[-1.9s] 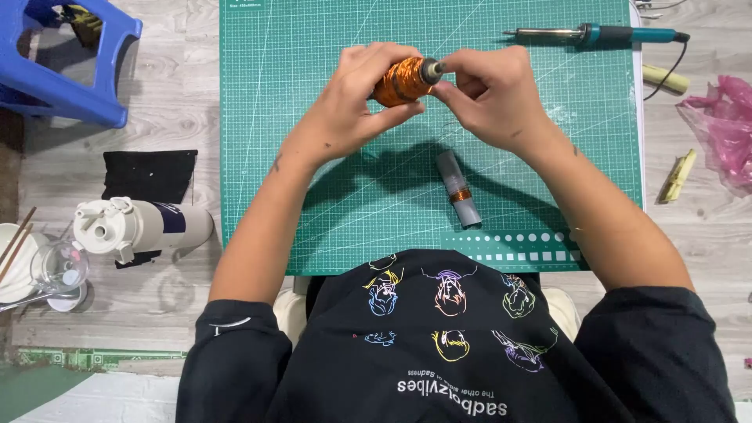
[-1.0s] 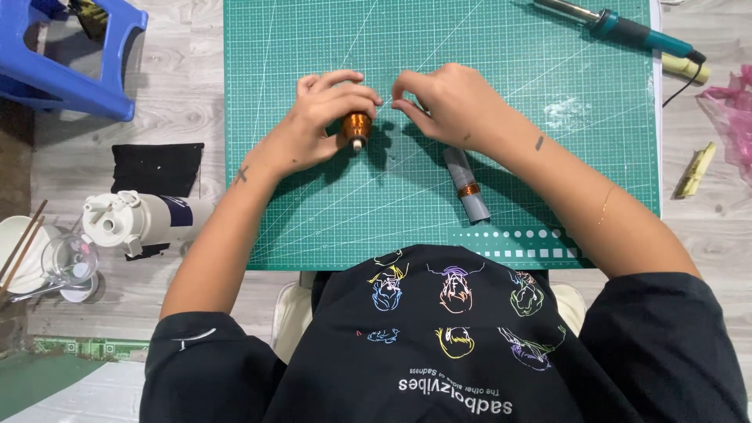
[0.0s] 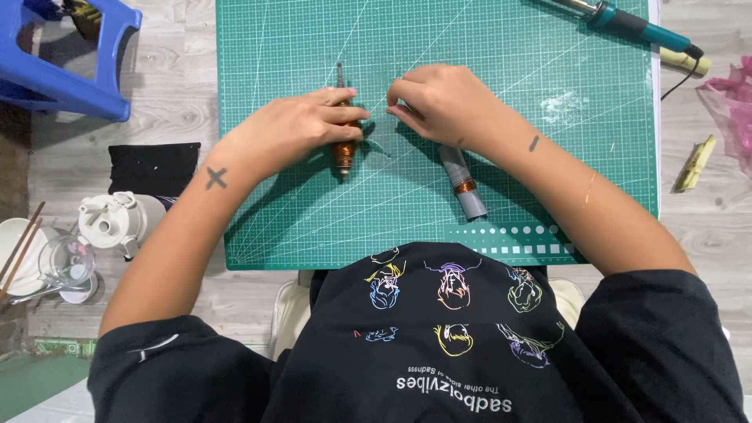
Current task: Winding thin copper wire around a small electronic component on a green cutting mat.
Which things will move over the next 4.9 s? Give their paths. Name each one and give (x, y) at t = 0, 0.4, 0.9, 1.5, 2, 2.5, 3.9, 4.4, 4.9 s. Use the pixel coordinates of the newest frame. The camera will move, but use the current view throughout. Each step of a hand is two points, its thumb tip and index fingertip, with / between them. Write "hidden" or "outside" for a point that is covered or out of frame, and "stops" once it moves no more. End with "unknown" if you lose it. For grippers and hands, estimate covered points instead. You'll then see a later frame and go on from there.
screwdriver wound with copper wire: (343, 143) (336, 132) (324, 120) stops
gray tube with copper coil: (463, 183) (463, 183) (463, 183) (463, 183) (463, 183) (464, 180) hidden hidden outside
thin copper wire strand: (383, 112) (388, 100) (437, 108) (454, 110) (453, 75) (435, 56) (413, 45) (418, 38) (413, 45)
left hand: (322, 135)/(358, 131) (317, 139)/(355, 137) (367, 139)/(396, 118) (429, 104)/(438, 107) (428, 80)/(440, 71) (426, 63)/(426, 61) (407, 45)/(407, 49) (407, 48)/(409, 50) (402, 53)/(405, 56)
right hand: (393, 109)/(400, 104) (403, 105)/(397, 98) (508, 107)/(459, 95) (585, 148)/(544, 154) (573, 106)/(547, 131) (439, 166)/(477, 152) unknown

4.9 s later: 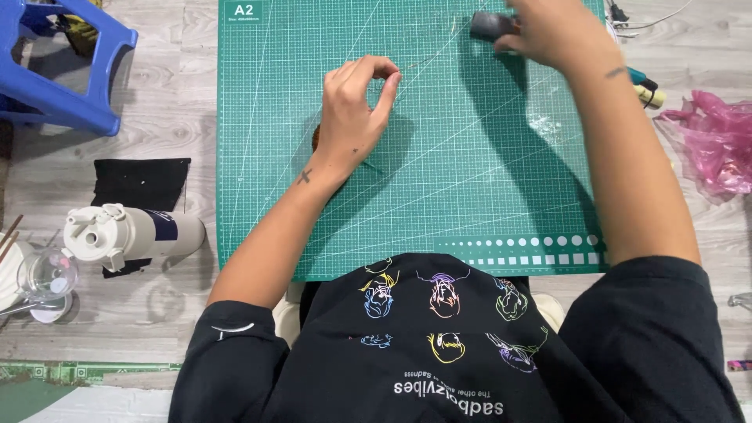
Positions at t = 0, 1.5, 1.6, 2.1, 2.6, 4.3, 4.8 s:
gray tube with copper coil: (503, 27) (519, 36) stops
thin copper wire strand: (405, 72) (418, 85) (423, 85) (425, 96) (438, 102) (431, 92) (434, 93)
left hand: (395, 78)/(397, 81) (410, 86)/(410, 85) (414, 91)/(414, 84) (408, 90)/(412, 95) (421, 118)/(417, 99) (414, 101)/(418, 107) (417, 103)/(417, 113)
right hand: (504, 53)/(523, 15) (440, 99)/(429, 54) (443, 84)/(433, 70) (452, 82)/(448, 83) (452, 86)/(456, 90) unknown

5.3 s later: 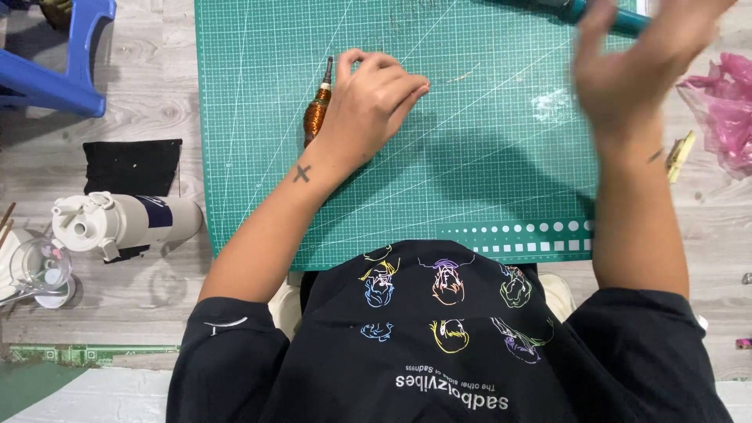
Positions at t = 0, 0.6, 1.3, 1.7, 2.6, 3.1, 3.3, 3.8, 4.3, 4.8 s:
thin copper wire strand: (438, 82) (432, 91) (425, 95) (423, 95) (424, 97) (424, 93) (423, 92) (420, 94) (422, 94) (418, 99)
left hand: (424, 88)/(421, 90) (427, 93)/(424, 94) (425, 120)/(426, 78) (412, 115)/(410, 90) (410, 101)/(410, 99) (402, 93)/(401, 94) (399, 91)/(398, 92) (394, 89)/(394, 91) (395, 104)/(415, 88) (387, 81)/(399, 61)
right hand: (584, 12)/outside (433, 95)/(435, 86) (438, 95)/(440, 98) (441, 98)/(442, 99) (444, 94)/(447, 98) (450, 90)/(455, 92) (451, 90)/(457, 91) (447, 92)/(451, 91) stops

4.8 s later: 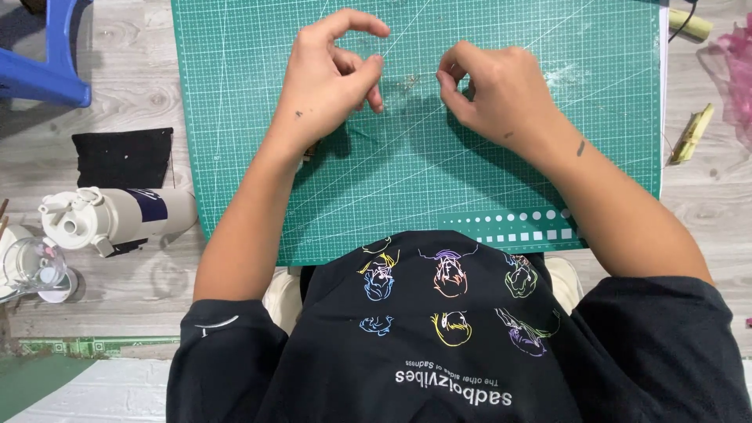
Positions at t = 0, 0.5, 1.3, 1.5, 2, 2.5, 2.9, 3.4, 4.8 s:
thin copper wire strand: (412, 81) (413, 77) (419, 86) (418, 94) (423, 99) (420, 92) (414, 100) (414, 95) (419, 82)
left hand: (377, 63)/(389, 40) (355, 76)/(398, 76) (386, 125)/(410, 130) (394, 134)/(428, 124) (383, 116)/(411, 116) (393, 87)/(403, 94) (398, 114)/(384, 113) (407, 93)/(388, 99) (407, 78)/(407, 77)
right hand: (442, 75)/(448, 73) (443, 73)/(447, 74) (431, 81)/(413, 80) (432, 84)/(419, 84) (434, 84)/(424, 89) (434, 85)/(423, 90) (432, 85)/(423, 91) (424, 86)/(427, 99) (435, 83)/(444, 78)

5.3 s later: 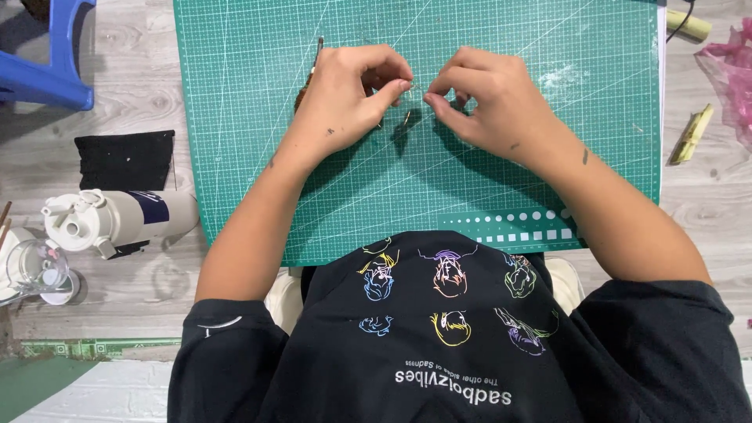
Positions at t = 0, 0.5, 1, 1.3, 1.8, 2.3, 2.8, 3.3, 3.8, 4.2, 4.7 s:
left hand: (407, 82)/(409, 88) (403, 73)/(402, 78) (409, 76)/(411, 83) (413, 81)/(414, 89) (406, 76)/(410, 82) (402, 72)/(402, 81) (399, 69)/(399, 75) (401, 71)/(404, 76) (408, 78)/(411, 86) (413, 81)/(415, 94) (415, 81)/(416, 94)
right hand: (429, 97)/(433, 99) (425, 96)/(431, 98) (427, 88)/(429, 88) (429, 80)/(431, 81) (435, 77)/(442, 79) (427, 90)/(436, 90) (427, 89)/(432, 90) (412, 99)/(421, 87) (425, 81)/(427, 88) (434, 65)/(434, 75) (436, 64)/(433, 71)

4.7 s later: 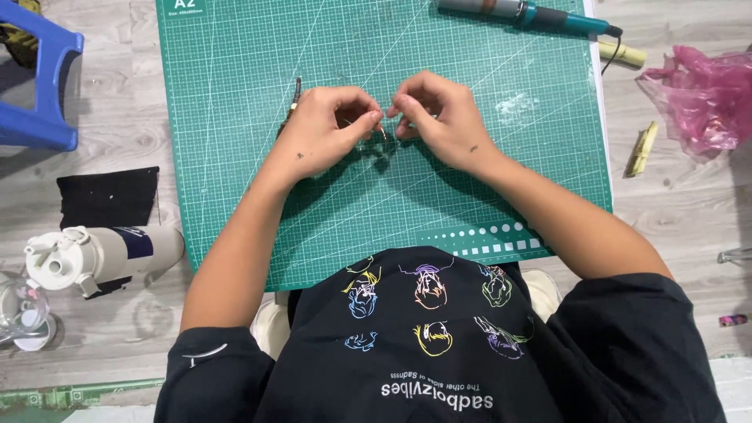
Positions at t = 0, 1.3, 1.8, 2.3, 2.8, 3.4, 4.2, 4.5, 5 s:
thin copper wire strand: (384, 127) (381, 141) (381, 146) (384, 131) (387, 128) (384, 132) (386, 136) (384, 143) (384, 132)
left hand: (381, 113)/(383, 124) (381, 128)/(382, 139) (381, 130)/(379, 142) (381, 128)/(384, 130) (382, 131)/(384, 118) (378, 119)/(378, 125) (376, 123)/(381, 131) (377, 123)/(379, 130) (376, 115)/(378, 123)
right hand: (397, 99)/(396, 104) (397, 108)/(386, 97) (418, 90)/(408, 51) (390, 123)/(393, 121) (397, 113)/(400, 115) (395, 114)/(396, 122) (393, 116)/(394, 117) (392, 115)/(396, 111) (391, 124)/(395, 119)

